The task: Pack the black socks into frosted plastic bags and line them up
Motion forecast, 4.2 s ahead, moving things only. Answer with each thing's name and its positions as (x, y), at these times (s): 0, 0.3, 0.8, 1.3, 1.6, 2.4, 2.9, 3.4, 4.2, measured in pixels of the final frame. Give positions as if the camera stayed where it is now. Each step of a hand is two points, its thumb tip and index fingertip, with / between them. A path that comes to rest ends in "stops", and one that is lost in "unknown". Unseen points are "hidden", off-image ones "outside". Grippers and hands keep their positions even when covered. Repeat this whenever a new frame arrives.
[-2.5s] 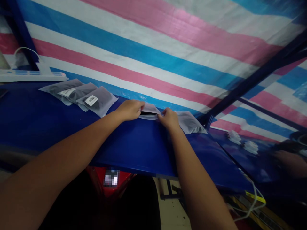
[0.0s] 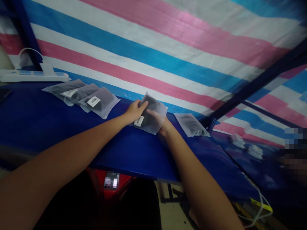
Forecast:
frosted plastic bag with barcode label: (151, 114) (152, 115) (151, 116) (147, 115) (142, 115) (136, 119) (139, 119) (139, 125) (137, 121)
folded black socks: (150, 112) (150, 114) (150, 115) (150, 118) (150, 121) (154, 129) (163, 113) (153, 116) (157, 113)
left hand: (148, 103)/(145, 107) (145, 103)/(143, 109) (144, 106)/(140, 114) (141, 104)/(137, 111) (137, 105)/(132, 108) (142, 112)/(141, 108) (139, 114)/(140, 113) (145, 117)/(144, 112) (150, 126)/(149, 120)
right hand: (148, 110)/(147, 104) (148, 110)/(144, 109) (150, 108)/(147, 107) (148, 111)/(148, 111) (151, 114)/(149, 114) (152, 124)/(149, 122) (166, 111)/(159, 111) (155, 112)/(152, 113) (159, 109)/(154, 110)

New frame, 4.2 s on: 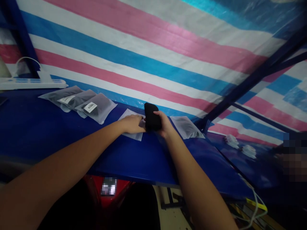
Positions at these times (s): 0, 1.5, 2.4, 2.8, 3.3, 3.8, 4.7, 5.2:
frosted plastic bag with barcode label: (134, 125) (129, 120) (133, 108) (133, 107) (134, 125) (142, 117) (146, 116) (146, 118)
folded black socks: (153, 117) (149, 125) (148, 131) (149, 128) (148, 132) (146, 129) hidden hidden
left hand: (147, 130)/(145, 123) (138, 114)/(136, 116) (146, 116)/(145, 117) (144, 114)/(143, 115) (145, 119)/(146, 120) (140, 129)/(134, 128) (154, 131)/(149, 135) (154, 133)/(149, 137)
right hand: (154, 113)/(150, 114) (146, 120)/(145, 120) (142, 125)/(141, 119) (146, 119)/(144, 120) (144, 123)/(141, 121) (144, 121)/(143, 121) unknown

